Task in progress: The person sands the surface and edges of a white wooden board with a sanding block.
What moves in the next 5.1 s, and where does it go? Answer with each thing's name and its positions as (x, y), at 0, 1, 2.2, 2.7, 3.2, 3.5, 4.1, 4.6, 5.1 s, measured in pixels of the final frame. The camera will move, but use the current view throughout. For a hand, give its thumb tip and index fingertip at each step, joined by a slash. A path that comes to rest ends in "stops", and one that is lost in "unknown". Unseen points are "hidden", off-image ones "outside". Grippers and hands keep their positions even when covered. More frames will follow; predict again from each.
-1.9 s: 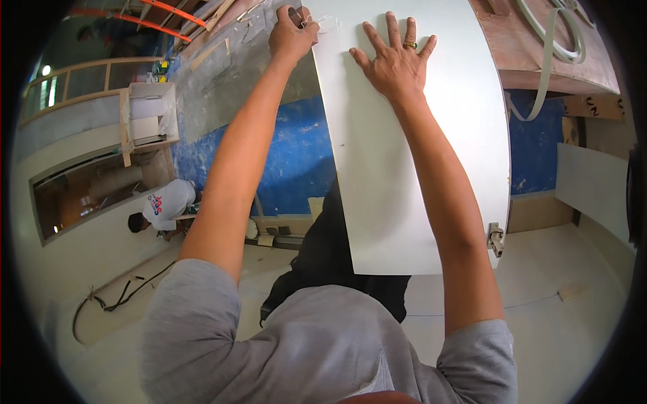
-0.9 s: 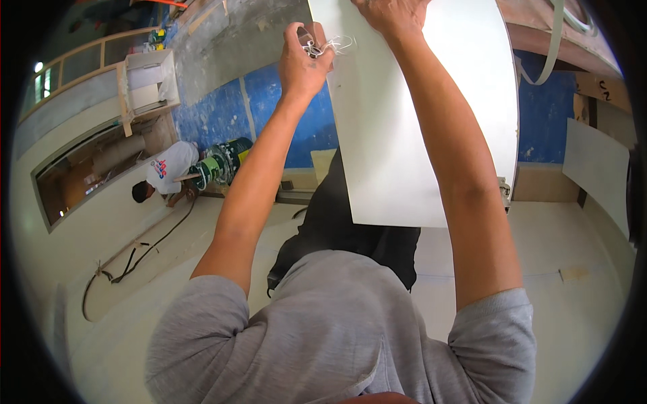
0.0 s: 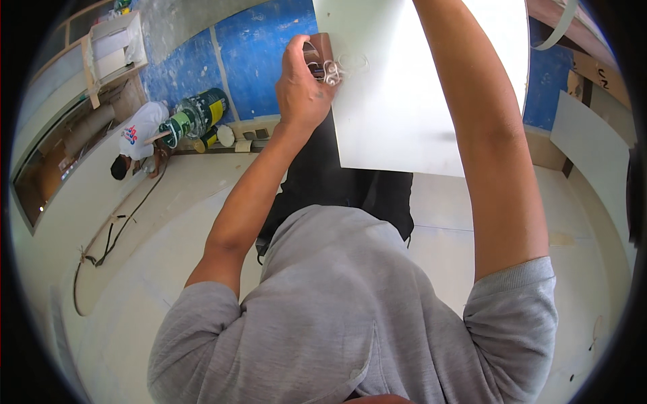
small brown wooden hand plane (sanding block): (319, 57) (336, 182) (188, 118) (176, 37) (202, 52) (216, 16) outside outside outside
left hand: (338, 71)/(306, 38) (347, 193)/(330, 169) (160, 136)/(215, 75) (158, 33)/(186, 24) (189, 45)/(209, 36) (205, 7)/(223, 3) outside outside outside
right hand: outside outside (323, 36)/(315, 36) (308, 3)/outside outside outside unknown

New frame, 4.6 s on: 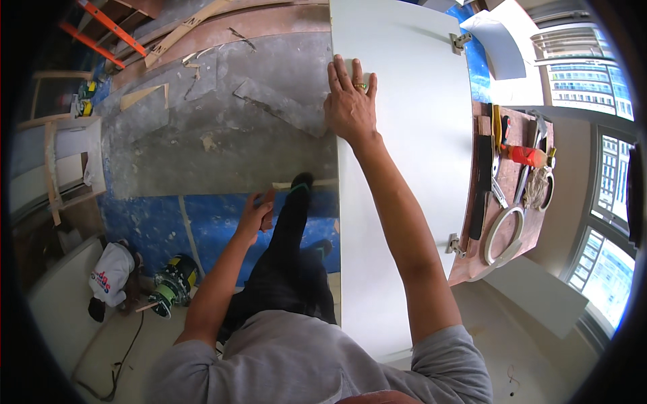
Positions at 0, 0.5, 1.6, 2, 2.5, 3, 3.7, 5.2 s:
small brown wooden hand plane (sanding block): (266, 209) (264, 209) (270, 100) outside outside outside outside (319, 0)
left hand: (271, 203)/(263, 194) (269, 200)/(260, 193) (280, 92)/(261, 84) outside outside outside outside outside
right hand: (335, 95)/(334, 63) (335, 86)/(331, 60) (406, 67)/(411, 53) (421, 91)/(436, 78) (419, 91)/(436, 78) (422, 93)/(442, 81) (422, 92)/(442, 81) (415, 87)/(434, 74)

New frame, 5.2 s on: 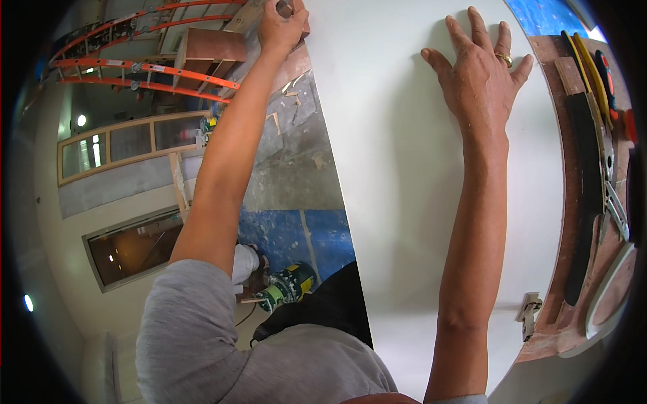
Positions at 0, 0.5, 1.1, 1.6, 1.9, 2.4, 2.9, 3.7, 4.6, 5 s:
small brown wooden hand plane (sanding block): (294, 14) (300, 65) (324, 231) (315, 254) (324, 243) (330, 246) (346, 233) (330, 216) (337, 139) (348, 139)
left hand: (300, 1)/(282, 3) (313, 56)/(296, 51) (330, 236)/(326, 222) (321, 253)/(319, 250) (326, 243)/(326, 236) (335, 248)/(332, 238) (345, 235)/(340, 214) (329, 215)/(320, 193) (337, 127)/(320, 119) (349, 132)/(319, 109)
right hand: (434, 51)/(451, 20) (442, 51)/(461, 21) (340, 101)/(348, 66) (326, 30)/(313, 11) (335, 80)/(328, 58) (356, 171)/(354, 147) (369, 253)/(365, 229) (364, 210)/(359, 184) (411, 321)/(422, 308) (447, 319)/(466, 304)

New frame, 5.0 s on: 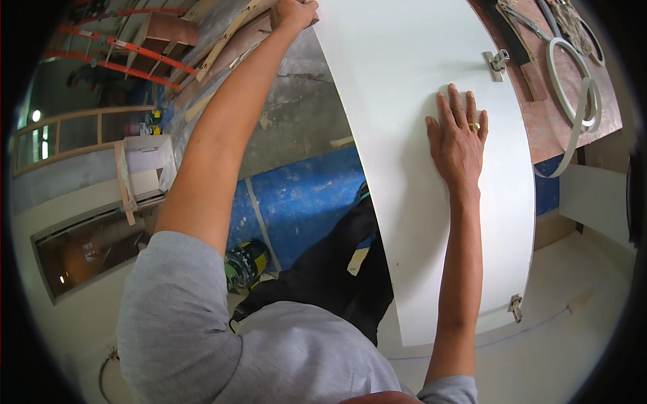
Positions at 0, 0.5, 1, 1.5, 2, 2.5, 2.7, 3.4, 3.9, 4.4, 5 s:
small brown wooden hand plane (sanding block): (307, 11) (304, 11) (307, 26) (313, 42) (322, 69) (332, 97) (336, 109) (357, 160) (369, 191) (368, 227) (377, 269)
left hand: (310, 2)/outside (315, 12)/(284, 4) (316, 24)/(287, 14) (325, 44)/(292, 31) (337, 72)/(299, 54) (347, 103)/(308, 83) (349, 114)/(312, 96) (373, 170)/(348, 158) (366, 180)/(347, 175) (379, 227)/(356, 218) (389, 272)/(365, 265)
right hand: (433, 118)/(441, 94) (428, 113)/(437, 86) (428, 110)/(436, 84) (428, 108)/(437, 82) (428, 106)/(437, 80) (425, 102)/(435, 75) (425, 104)/(435, 78) (426, 121)/(444, 88) (413, 183)/(428, 144) unknown

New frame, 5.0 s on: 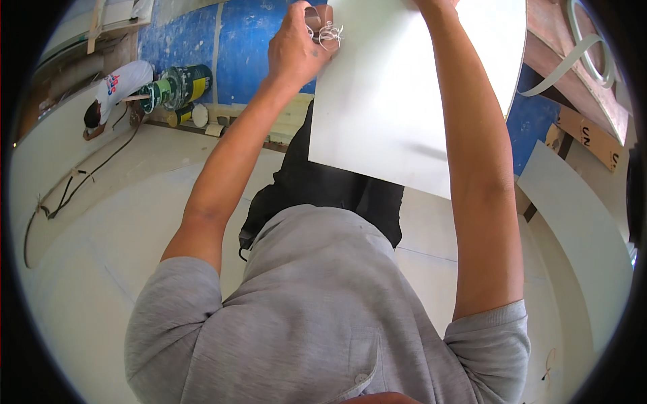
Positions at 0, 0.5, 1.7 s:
small brown wooden hand plane (sanding block): (319, 24) (315, 79) (263, 176)
left hand: (332, 36)/(307, 11) (335, 92)/(304, 61) (269, 172)/(268, 163)

